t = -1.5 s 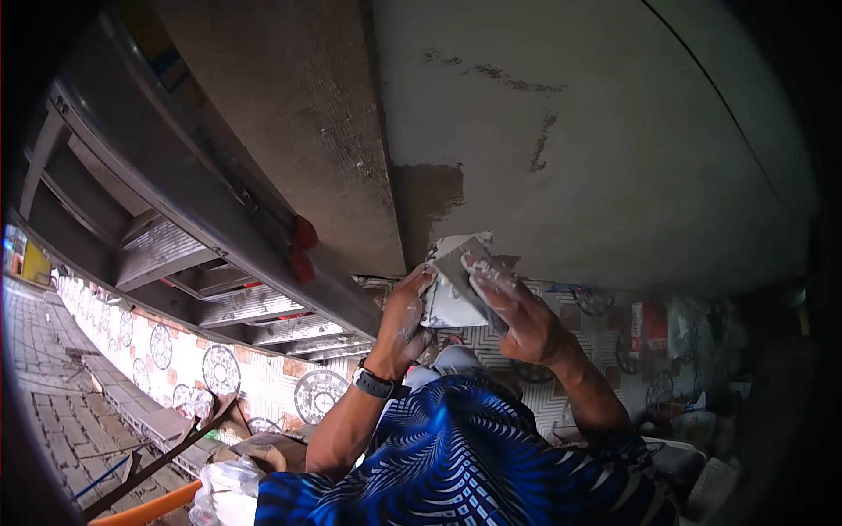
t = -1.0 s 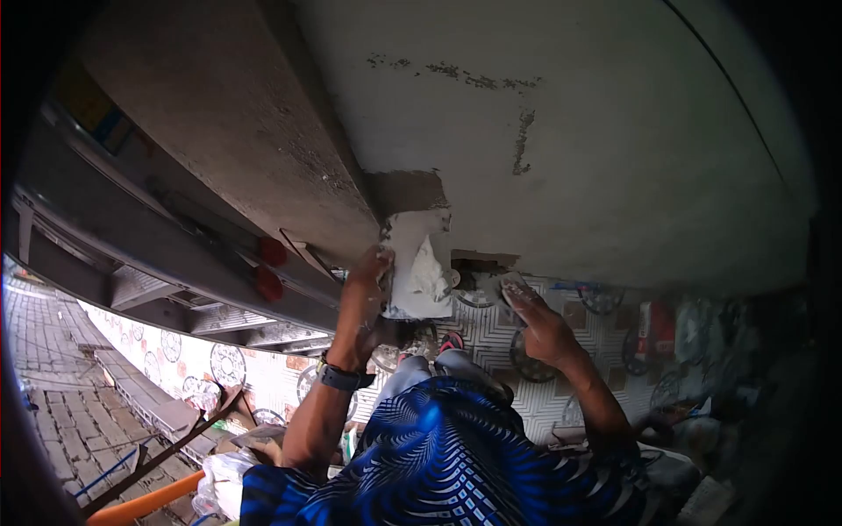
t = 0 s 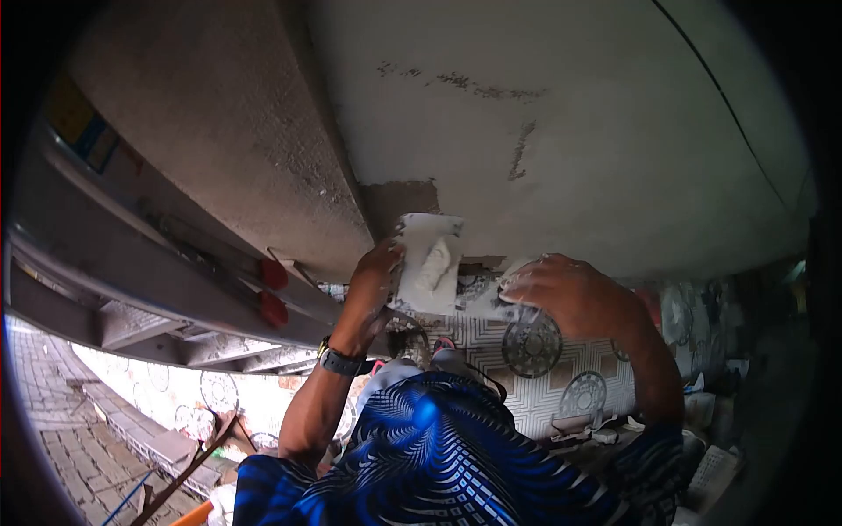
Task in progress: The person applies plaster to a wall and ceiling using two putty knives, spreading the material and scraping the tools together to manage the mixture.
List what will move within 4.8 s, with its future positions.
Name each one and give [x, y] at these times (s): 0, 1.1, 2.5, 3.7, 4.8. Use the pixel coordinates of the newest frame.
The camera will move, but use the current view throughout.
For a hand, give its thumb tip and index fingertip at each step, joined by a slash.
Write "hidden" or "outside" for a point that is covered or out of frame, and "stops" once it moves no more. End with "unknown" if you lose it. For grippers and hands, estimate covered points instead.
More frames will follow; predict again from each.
plaster-covered metal putty knife: [426, 263] [377, 317] [380, 312] [373, 320] [378, 324]
wide putty knife with black grip: [489, 295] [494, 99] [418, 110] [384, 145] [397, 6]
left hand: [400, 251]/[411, 240] [351, 307]/[363, 293] [354, 300]/[367, 292] [344, 311]/[355, 299] [351, 315]/[363, 304]
right hand: [537, 302]/[511, 289] [473, 118]/[513, 92] [429, 132]/[423, 93] [379, 167]/[369, 138] [425, 31]/outside

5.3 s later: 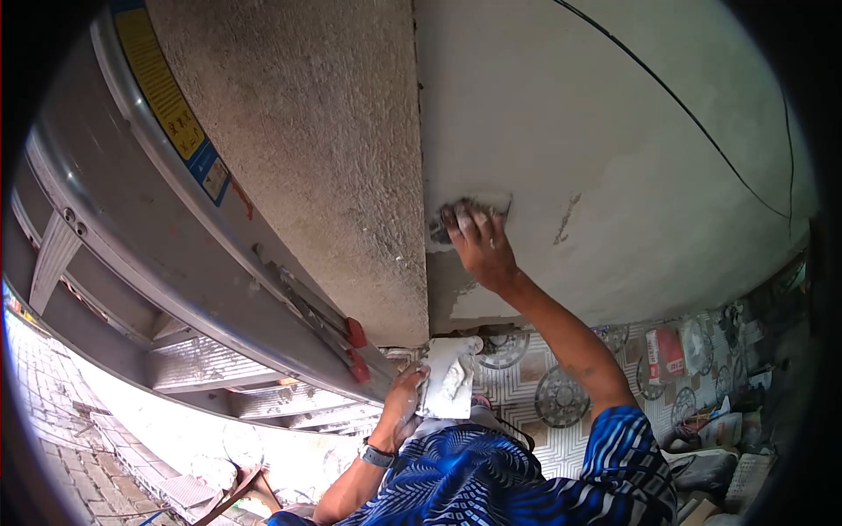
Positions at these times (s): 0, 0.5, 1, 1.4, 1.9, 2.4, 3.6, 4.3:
wide putty knife with black grip: [463, 217] [506, 250] [557, 200] [560, 268] [537, 202] [605, 148] [545, 236] [575, 170]
right hand: [460, 237]/[451, 214] [512, 273]/[512, 251] [539, 217]/[571, 196] [562, 264]/[556, 267] [531, 228]/[547, 197] [597, 172]/[613, 146] [546, 257]/[554, 233] [575, 196]/[584, 168]

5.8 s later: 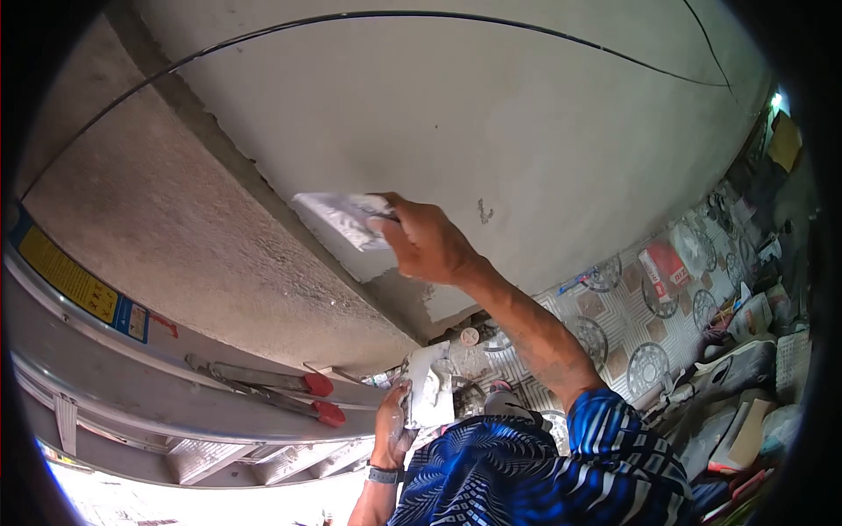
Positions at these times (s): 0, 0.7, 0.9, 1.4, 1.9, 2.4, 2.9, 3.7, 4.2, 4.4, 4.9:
wide putty knife with black grip: [349, 218] [463, 176] [462, 175] [421, 204] [338, 259] [318, 268] [467, 140] [488, 142] [479, 204] [502, 158] [436, 224]
left hand: [403, 385]/[411, 373] [402, 388]/[410, 377] [403, 390]/[411, 378] [403, 392]/[411, 382] [402, 396]/[413, 386] [400, 401]/[411, 390] [402, 395]/[415, 387] [402, 398]/[412, 389] [402, 394]/[411, 384] stops
right hand: [378, 222]/[368, 204] [471, 178]/[473, 176] [467, 178]/[468, 175] [432, 204]/[432, 195] [354, 269]/[355, 255] [334, 281]/[335, 269] [472, 170]/[468, 140] [462, 172]/[482, 146] [471, 223]/[473, 192] [490, 189]/[503, 160] [443, 238]/[445, 207]

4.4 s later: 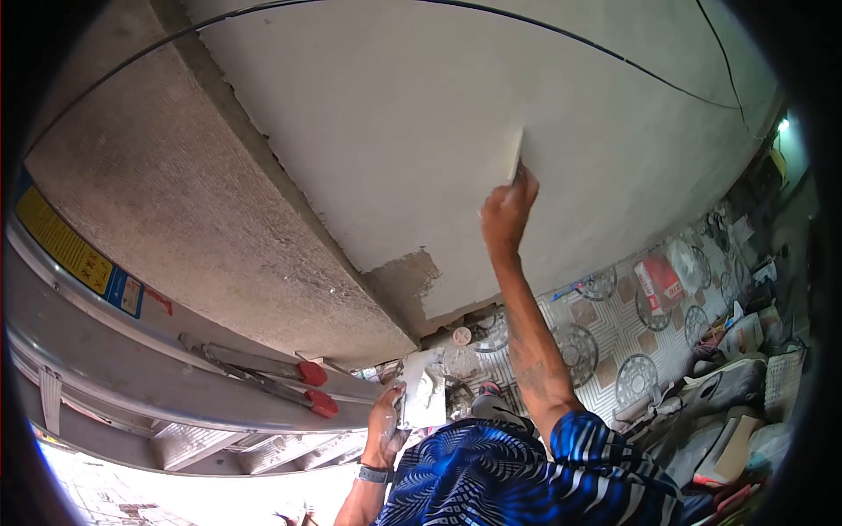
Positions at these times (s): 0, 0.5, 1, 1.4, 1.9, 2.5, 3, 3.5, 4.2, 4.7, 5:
wide putty knife with black grip: [514, 158] [445, 218] [402, 205] [491, 225] [505, 202] [502, 240] [484, 224] [459, 234] [483, 219] [507, 224] [520, 213]
right hand: [500, 188]/[515, 159] [450, 233]/[455, 201] [420, 222]/[418, 193] [499, 235]/[492, 228] [483, 215]/[509, 199] [496, 243]/[493, 239] [481, 246]/[490, 215] [471, 240]/[469, 218] [468, 230]/[477, 225] [510, 235]/[502, 231] [515, 232]/[518, 221]

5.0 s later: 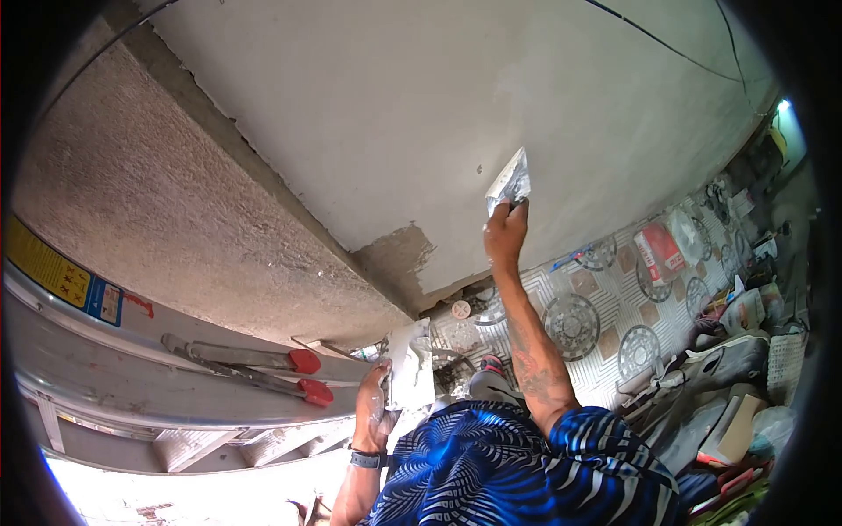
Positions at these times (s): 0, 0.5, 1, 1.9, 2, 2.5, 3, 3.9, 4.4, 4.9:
plaster-covered metal putty knife: [409, 366] [411, 368] [411, 374] [401, 377] [401, 379] [398, 374] [414, 369] [409, 367] [401, 341] [397, 305]
wide putty knife with black grip: [509, 183] [435, 179] [491, 191] [504, 117] [489, 102] [457, 205] [447, 212] [435, 250] [466, 267] [415, 369]
left hand: [384, 365]/[394, 357] [386, 367]/[396, 358] [385, 374]/[395, 366] [377, 380]/[386, 372] [376, 380]/[385, 372] [376, 374]/[386, 364] [387, 371]/[396, 362] [386, 369]/[394, 359] [381, 346]/[391, 336] [381, 328]/[398, 315]
right hand: [504, 202]/[507, 191] [422, 204]/[446, 171] [478, 189]/[479, 190] [511, 143]/[510, 111] [505, 125]/[496, 92] [466, 210]/[456, 193] [463, 222]/[452, 198] [449, 260]/[437, 241] [483, 296]/[474, 292] [448, 379]/[416, 371]

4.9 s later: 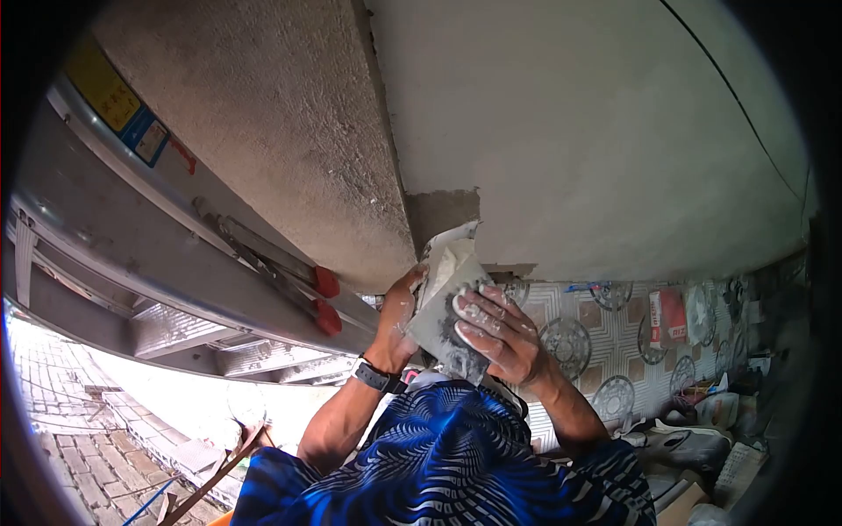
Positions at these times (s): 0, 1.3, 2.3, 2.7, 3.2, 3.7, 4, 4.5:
plaster-covered metal putty knife: [447, 256] [444, 306] [431, 268] [462, 308] [464, 321] [459, 320] [448, 321] [406, 318]
wide putty knife with black grip: [454, 322] [492, 303] [490, 313] [494, 313] [500, 306] [501, 306] [508, 305] [486, 279]
left hand: [425, 273]/[443, 267] [417, 301]/[431, 290] [412, 300]/[405, 273] [434, 332]/[450, 315] [429, 347]/[455, 325] [425, 348]/[450, 327] [422, 348]/[441, 325] [394, 335]/[396, 328]
right hand: [477, 344]/[461, 323] [506, 295]/[495, 289] [512, 313]/[512, 312] [509, 308]/[509, 313] [515, 308]/[526, 320] [523, 310]/[528, 316] [534, 305]/[531, 293] [500, 287]/[512, 296]

